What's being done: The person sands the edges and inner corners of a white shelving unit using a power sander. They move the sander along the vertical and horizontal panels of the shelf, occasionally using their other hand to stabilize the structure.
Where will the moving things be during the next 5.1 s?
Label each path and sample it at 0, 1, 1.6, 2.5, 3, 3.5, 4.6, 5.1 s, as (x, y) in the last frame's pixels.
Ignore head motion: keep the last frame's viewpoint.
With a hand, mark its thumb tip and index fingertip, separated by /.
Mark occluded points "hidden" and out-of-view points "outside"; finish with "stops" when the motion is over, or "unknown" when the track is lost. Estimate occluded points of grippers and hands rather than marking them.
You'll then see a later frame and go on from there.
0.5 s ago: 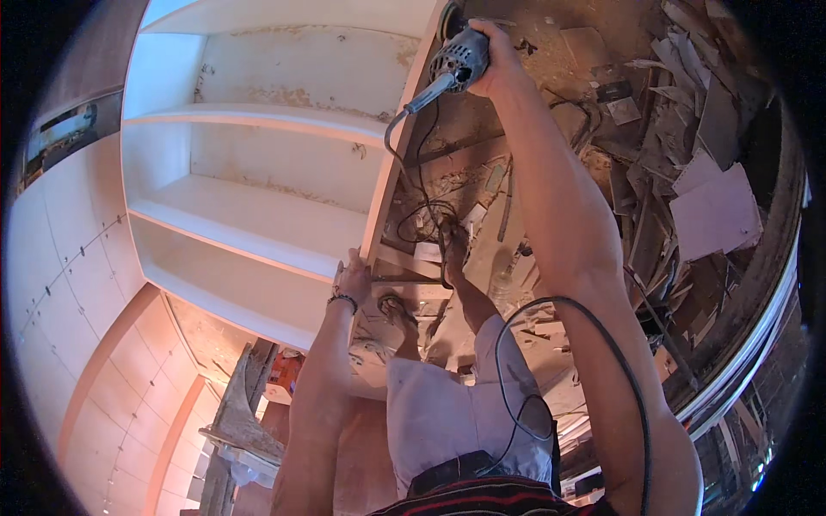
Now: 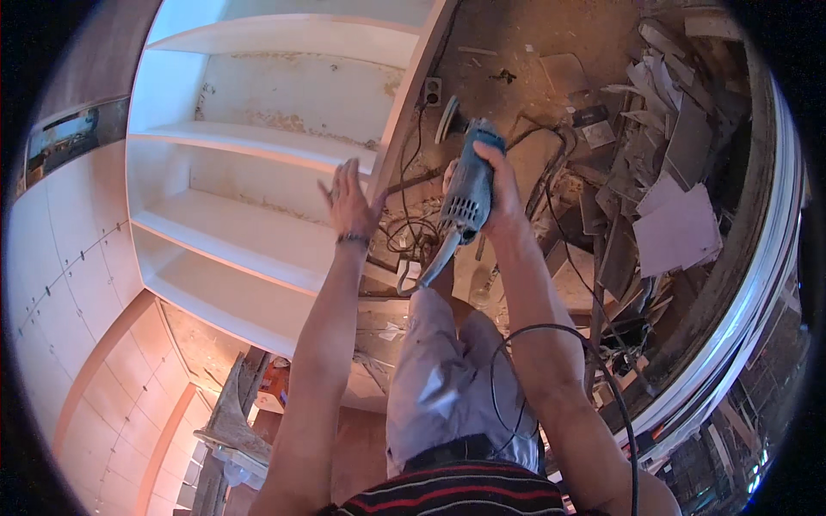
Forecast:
blue corded power sander: (472, 178) (433, 122) (463, 57) outside outside outside hidden hidden
left hand: (385, 187)/(354, 161) (383, 171)/(378, 162) (406, 124)/(394, 117) outside outside outside outside outside
right hand: (479, 145)/(459, 160) (439, 93)/(421, 111) (467, 28)/(450, 45) outside outside outside unknown

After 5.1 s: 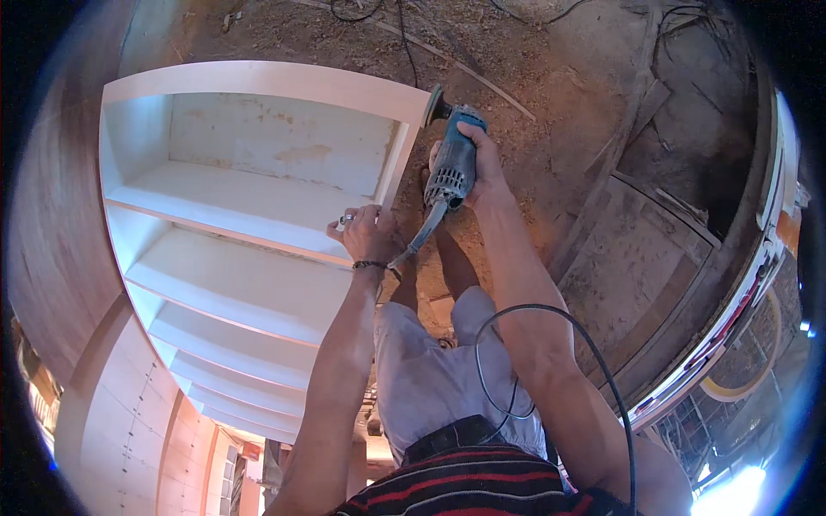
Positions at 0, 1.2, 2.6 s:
blue corded power sander: (454, 157) (521, 232) (515, 407)
left hand: (387, 216)/(380, 214) (409, 122)/(417, 93) (527, 432)/(522, 385)
right hand: (462, 122)/(440, 140) (533, 205)/(512, 216) (585, 396)/(499, 405)

